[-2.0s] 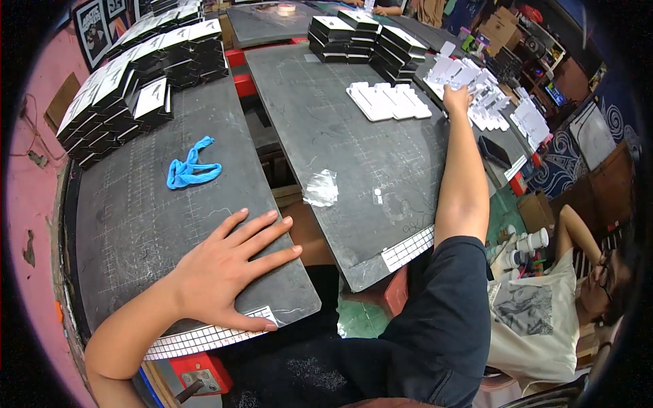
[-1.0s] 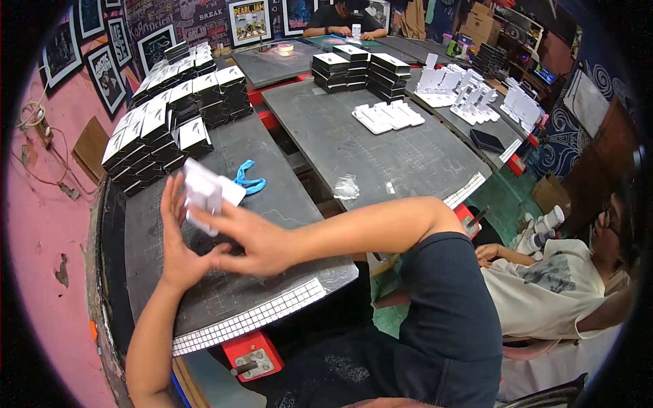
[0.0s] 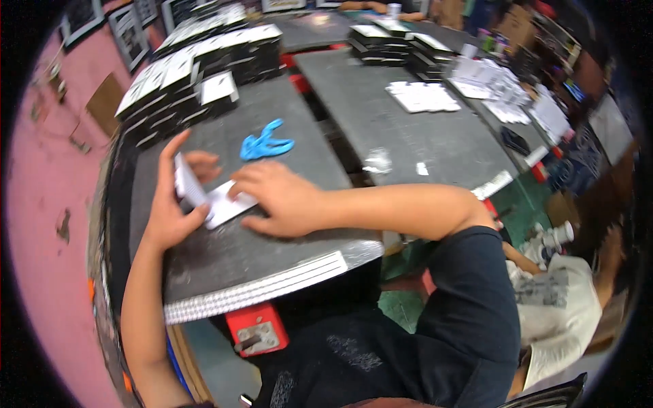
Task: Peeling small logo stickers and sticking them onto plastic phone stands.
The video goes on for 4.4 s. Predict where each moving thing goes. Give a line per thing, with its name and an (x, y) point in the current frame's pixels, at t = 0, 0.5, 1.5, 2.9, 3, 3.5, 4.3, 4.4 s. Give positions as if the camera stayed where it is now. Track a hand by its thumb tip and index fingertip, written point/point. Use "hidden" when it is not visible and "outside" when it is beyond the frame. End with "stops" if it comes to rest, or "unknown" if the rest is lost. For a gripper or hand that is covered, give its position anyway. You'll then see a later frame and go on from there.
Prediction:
white plastic phone stand: (209, 198) (222, 202) (234, 210) stops
blue cloth: (264, 145) (264, 145) (258, 147) (262, 202) (258, 198) stops
left hand: (214, 205)/(186, 131) (223, 233)/(225, 168) (235, 241)/(237, 185) (237, 243)/(234, 195) (238, 243)/(235, 195) (237, 245)/(239, 190) stops
right hand: (249, 225)/(235, 198) (256, 216)/(237, 186) (263, 158)/(253, 147) (259, 210)/(246, 202) (256, 205)/(243, 197) (259, 210)/(248, 205) (257, 204)/(248, 198) (257, 205)/(248, 200)

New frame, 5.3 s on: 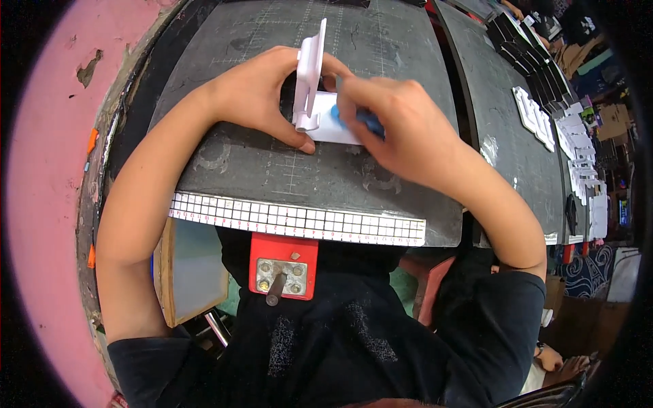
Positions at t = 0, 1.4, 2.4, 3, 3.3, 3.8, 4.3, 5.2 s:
white plastic phone stand: (318, 110) (315, 123) stops
blue cloth: (357, 119) (392, 59) stops
left hand: (296, 152)/(343, 81) (298, 169)/(351, 80) (304, 168)/(350, 80) (300, 169)/(349, 80) (301, 170)/(348, 81) (300, 167)/(349, 80) (300, 169)/(349, 80) (306, 163)/(349, 80)
right hand: (354, 123)/(352, 111) (355, 158)/(346, 100) (348, 156)/(341, 90) (351, 164)/(342, 94) (351, 163)/(343, 91) (350, 162)/(344, 87) (350, 164)/(349, 85) (349, 162)/(350, 88)

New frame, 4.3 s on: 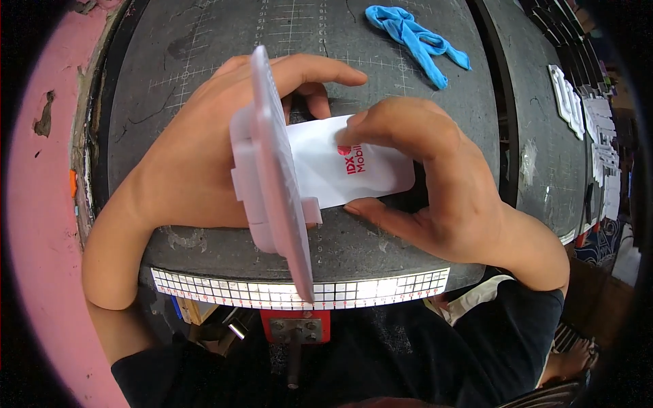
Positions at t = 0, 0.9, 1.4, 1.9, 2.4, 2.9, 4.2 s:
left hand: (298, 214)/(354, 84) (305, 209)/(354, 83) (297, 216)/(352, 86) (294, 207)/(336, 77) (300, 214)/(358, 82) (298, 217)/(357, 81) (310, 218)/(353, 91)
right hand: (362, 206)/(359, 121) (361, 206)/(360, 124) (364, 202)/(368, 109) (366, 203)/(373, 113) (365, 201)/(378, 104) (368, 203)/(376, 112) (379, 148)/(381, 133)

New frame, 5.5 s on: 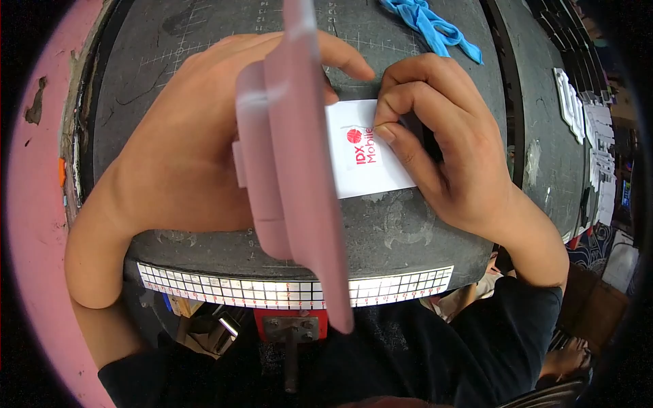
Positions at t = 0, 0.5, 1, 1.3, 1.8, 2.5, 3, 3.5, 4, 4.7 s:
left hand: (300, 205)/(339, 76) (303, 201)/(335, 78) (300, 198)/(331, 82) (297, 197)/(327, 80) (308, 204)/(348, 84) (310, 206)/(350, 87) (310, 209)/(349, 89) (316, 210)/(347, 95) (311, 209)/(345, 98) (307, 207)/(333, 97)

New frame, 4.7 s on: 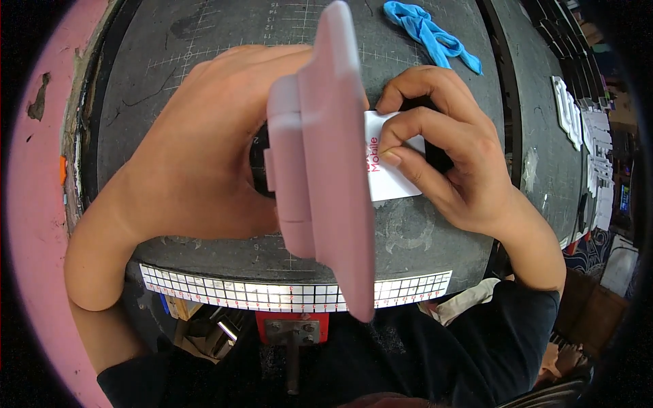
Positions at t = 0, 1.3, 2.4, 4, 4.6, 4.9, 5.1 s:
white plastic phone stand: (337, 163) (331, 161) (306, 173) (309, 170) (311, 167) stops
left hand: (315, 210)/(343, 103) (361, 142)/(377, 126) (301, 156)/(348, 122) unknown
right hand: (392, 160)/(397, 146) (412, 198)/(414, 134) (391, 151)/(397, 136) (392, 167)/(391, 139) stops

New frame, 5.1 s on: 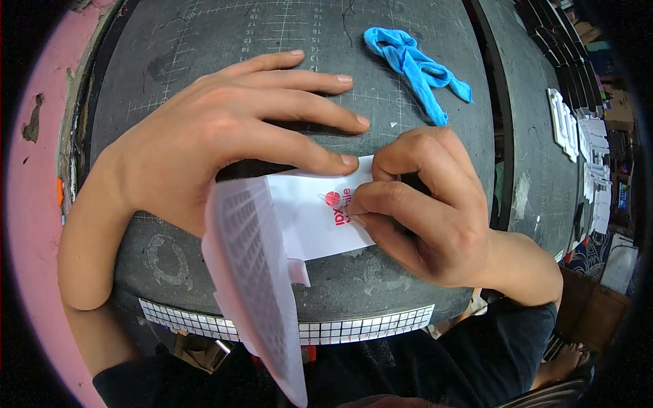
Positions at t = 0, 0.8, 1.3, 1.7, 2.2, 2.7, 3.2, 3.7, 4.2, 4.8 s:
clear sticker transfer film: (340, 207) (337, 207) (334, 210) (333, 215) (333, 218) (332, 224) (332, 232) (332, 242) (337, 252) (417, 234)
left hand: (284, 215)/(320, 175) (282, 227)/(323, 173) (280, 225)/(324, 172) (278, 233)/(323, 171) (279, 238)/(324, 171) (277, 243)/(330, 175) (278, 246)/(330, 176) (275, 240)/(331, 177) unknown
right hand: (367, 222)/(362, 200) (366, 226)/(361, 205) (365, 227)/(358, 207) (365, 233)/(359, 213) (366, 239)/(359, 215) (365, 246)/(356, 223) (365, 257)/(357, 233) (365, 262)/(361, 239) (360, 266)/(365, 249) (436, 247)/(446, 225)

